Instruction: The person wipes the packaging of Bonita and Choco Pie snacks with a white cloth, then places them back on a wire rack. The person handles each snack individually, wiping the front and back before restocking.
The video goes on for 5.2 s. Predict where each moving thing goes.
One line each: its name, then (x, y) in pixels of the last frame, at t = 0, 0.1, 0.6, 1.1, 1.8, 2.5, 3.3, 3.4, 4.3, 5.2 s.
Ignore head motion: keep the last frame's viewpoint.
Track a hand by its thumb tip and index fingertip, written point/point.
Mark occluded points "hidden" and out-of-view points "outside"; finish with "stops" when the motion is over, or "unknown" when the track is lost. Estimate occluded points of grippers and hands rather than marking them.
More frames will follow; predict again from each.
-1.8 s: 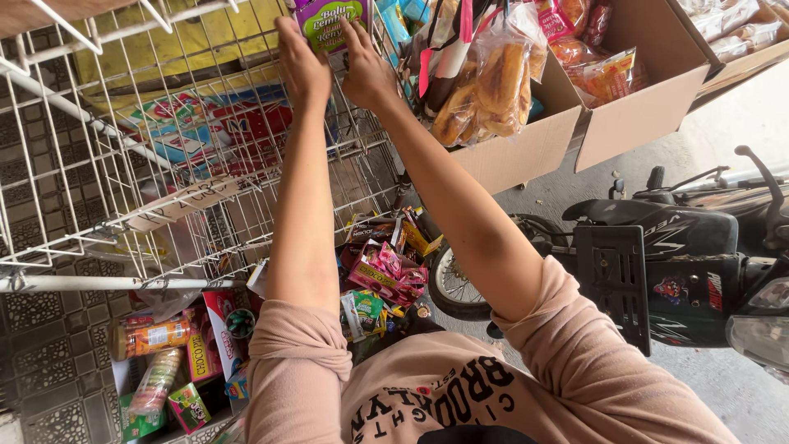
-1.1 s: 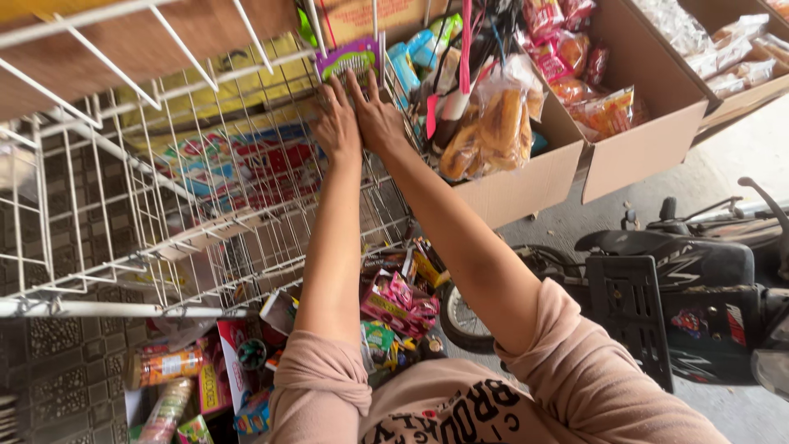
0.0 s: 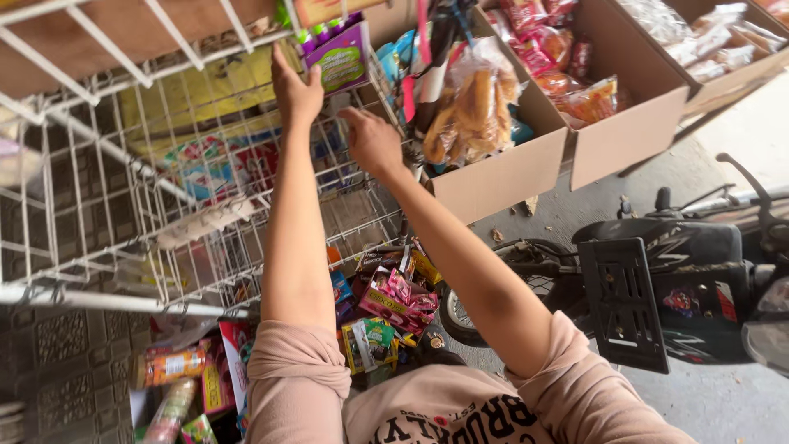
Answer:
purple Bonita box of green snack packets: (334, 57) (336, 54) (338, 55) (339, 58) (341, 64) (301, 87) (310, 80) (308, 72) (297, 52) hidden
left hand: (315, 67)/(271, 40) (326, 65)/(285, 35) (332, 84)/(296, 47) (315, 84)/(307, 54) (338, 106)/(335, 100) (290, 140)/(281, 112) (298, 101)/(284, 87) (298, 93)/(284, 80) (310, 88)/(286, 41) (345, 87)/(343, 68)
right hand: (355, 127)/(339, 109) (358, 128)/(342, 107) (361, 128)/(349, 104) (357, 129)/(355, 120) (355, 130)/(369, 80) (350, 143)/(346, 126) (358, 113)/(356, 100) (357, 105)/(353, 90) (350, 80)/(348, 74) (369, 82)/(360, 71)

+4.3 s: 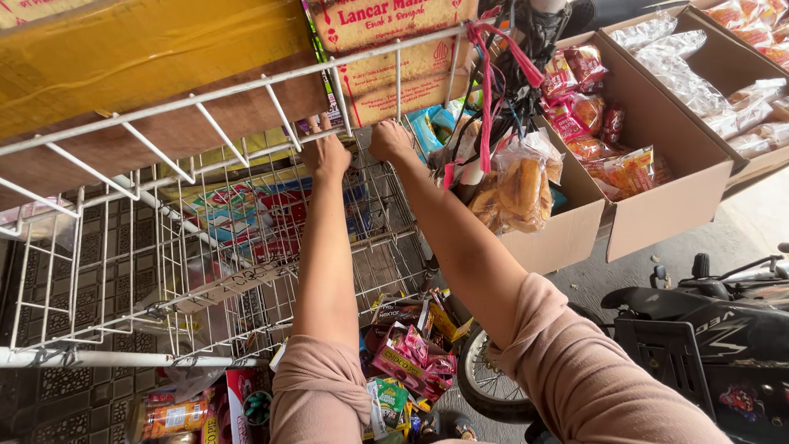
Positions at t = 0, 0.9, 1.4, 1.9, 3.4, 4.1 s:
pink Choco Pie display box: (413, 361) (413, 361) (413, 361) (413, 361) (403, 261) (392, 326)
bunch of pink Choco Pie packets: (418, 355) (418, 355) (418, 355) (418, 355) (412, 266) (397, 329)
left hand: (340, 154)/(321, 112) (375, 158)/(374, 140) unknown
right hand: (379, 146)/(378, 140) (400, 157)/(392, 147) (418, 140)/(422, 134) (423, 208)/(421, 195) (437, 256)/(436, 253) (422, 322)/(428, 314)

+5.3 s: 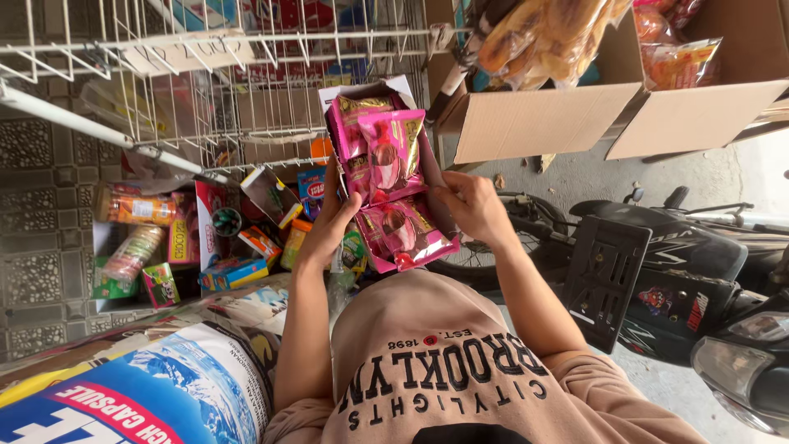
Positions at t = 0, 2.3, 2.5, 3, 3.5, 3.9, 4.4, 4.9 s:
pink Choco Pie display box: (388, 175) (318, 74) (323, 133) (340, 199) (323, 187) (314, 155) (309, 130) (308, 110)
bunch of pink Choco Pie packets: (387, 180) (320, 71) (323, 134) (336, 203) (323, 182) (313, 138) (306, 132) (346, 128)
left hand: (357, 195)/(334, 153) (307, 112)/(255, 100) (328, 172)/(262, 150) (345, 239)/(297, 216) (313, 202)/(281, 200) (314, 151)/(268, 188) (330, 120)/(281, 160) (333, 122)/(295, 154)
right hand: (437, 189)/(446, 189) (374, 43)/(373, 35) (376, 98)/(369, 87) (386, 178)/(377, 169) (387, 200)/(391, 174) (355, 190)/(359, 155) (365, 116)/(362, 126) (368, 108)/(362, 114)

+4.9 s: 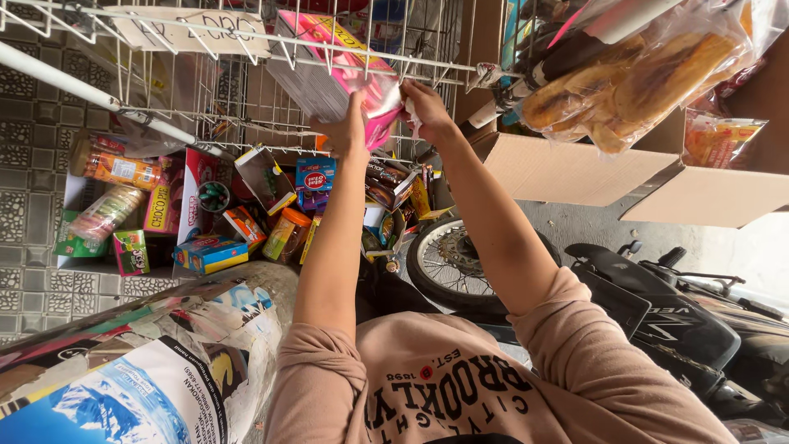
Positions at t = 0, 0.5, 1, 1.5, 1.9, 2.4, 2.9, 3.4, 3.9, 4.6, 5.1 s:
pink Choco Pie display box: (335, 76) (331, 67) (322, 64) (318, 167) (315, 207) (335, 234) (357, 224) (295, 214) (269, 153) (381, 12) (364, 17)
small white cloth: (413, 117) (407, 124) (403, 140) hidden hidden hidden (369, 241) (399, 315) hidden hidden hidden
left hand: (361, 94)/(308, 119) (365, 76)/(302, 99) (354, 103)/(292, 117) (318, 230)/(308, 198) (305, 248)/(272, 216) (326, 277)/(279, 226) (331, 283)/(315, 227) (296, 284)/(248, 235) (282, 232)/(235, 180) outside (378, 85)/(374, 80)
right hand: (403, 83)/(394, 88) (399, 87)/(388, 93) (395, 94)/(385, 96) (354, 221)/(357, 215) (380, 296)/(367, 282) (351, 257)/(335, 244) (349, 270)/(329, 250) (400, 301)/(376, 298) (407, 290)/(391, 272) (448, 60)/(442, 45) (405, 122)/(395, 104)

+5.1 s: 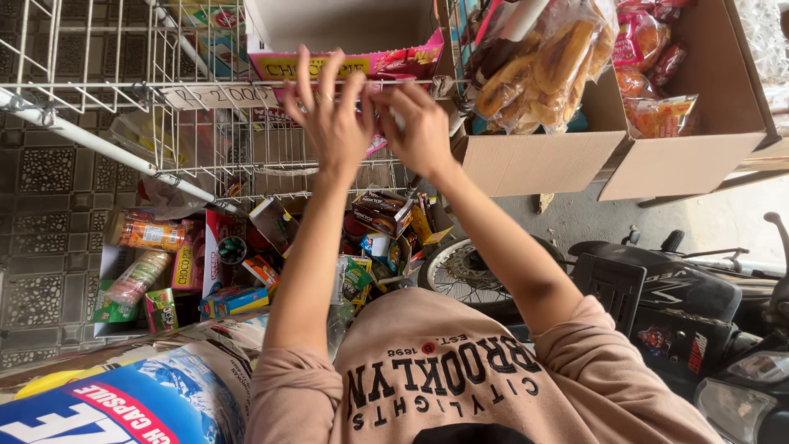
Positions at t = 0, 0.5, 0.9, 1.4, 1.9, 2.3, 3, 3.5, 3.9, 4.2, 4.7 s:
single pink Choco Pie packet: hidden hidden hidden hidden (335, 159) (341, 176) (342, 159) (355, 186) stops
small white cloth: hidden hidden hidden hidden hidden (365, 143) (346, 180) (365, 189) (379, 196) (377, 194) (400, 185)
left hand: (364, 89)/(360, 84) (370, 180)/(366, 169) (364, 183)/(358, 171) (357, 170)/(343, 157) (332, 152)/(338, 143) (308, 168)/(349, 147) (308, 165)/(358, 144) (319, 163)/(350, 130) (303, 156)/(335, 125) (300, 154)/(337, 126) (303, 156)/(332, 123)
right hand: (387, 108)/(378, 94) (384, 171)/(380, 163) (356, 143)/(369, 150) (350, 140)/(357, 146) (345, 196)/(352, 189) (370, 164)/(358, 137) (355, 189)/(334, 173) (363, 192)/(341, 177) (366, 225)/(345, 213) (389, 208)/(368, 196) (401, 187)/(397, 167)

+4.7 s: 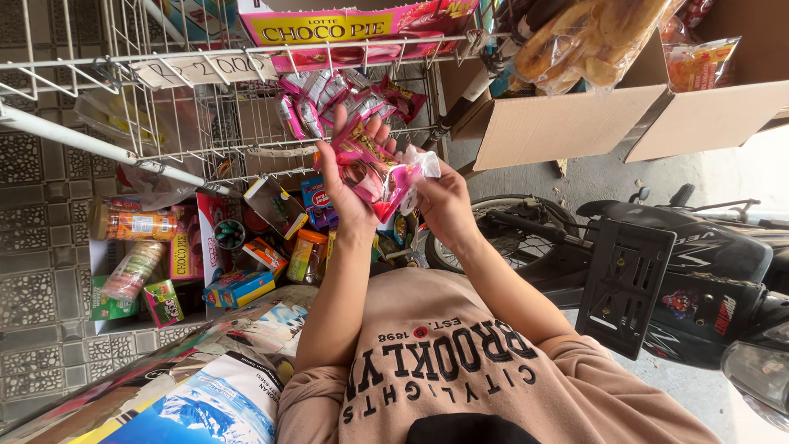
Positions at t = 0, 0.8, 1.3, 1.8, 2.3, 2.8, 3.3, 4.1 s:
single pink Choco Pie packet: (371, 171) (364, 159) (385, 145) (378, 152) (378, 159) (360, 156) (361, 151) (372, 190)
small white cloth: (419, 170) (460, 139) (370, 197) (384, 215) (403, 142) (378, 194) (412, 176) hidden
left hand: (317, 147)/(343, 107) (349, 144)/(357, 122) (333, 137)/(361, 104) (320, 135)/(341, 101) (318, 135)/(352, 101) (294, 135)/(327, 99) (297, 135)/(336, 108) (319, 148)/(366, 112)
right hand: (421, 173)/(414, 151) (451, 143)/(455, 118) (383, 197)/(358, 171) (403, 209)/(380, 194) (413, 155)/(391, 125) (389, 210)/(373, 196) (399, 166)/(394, 150) (386, 170)/(360, 147)

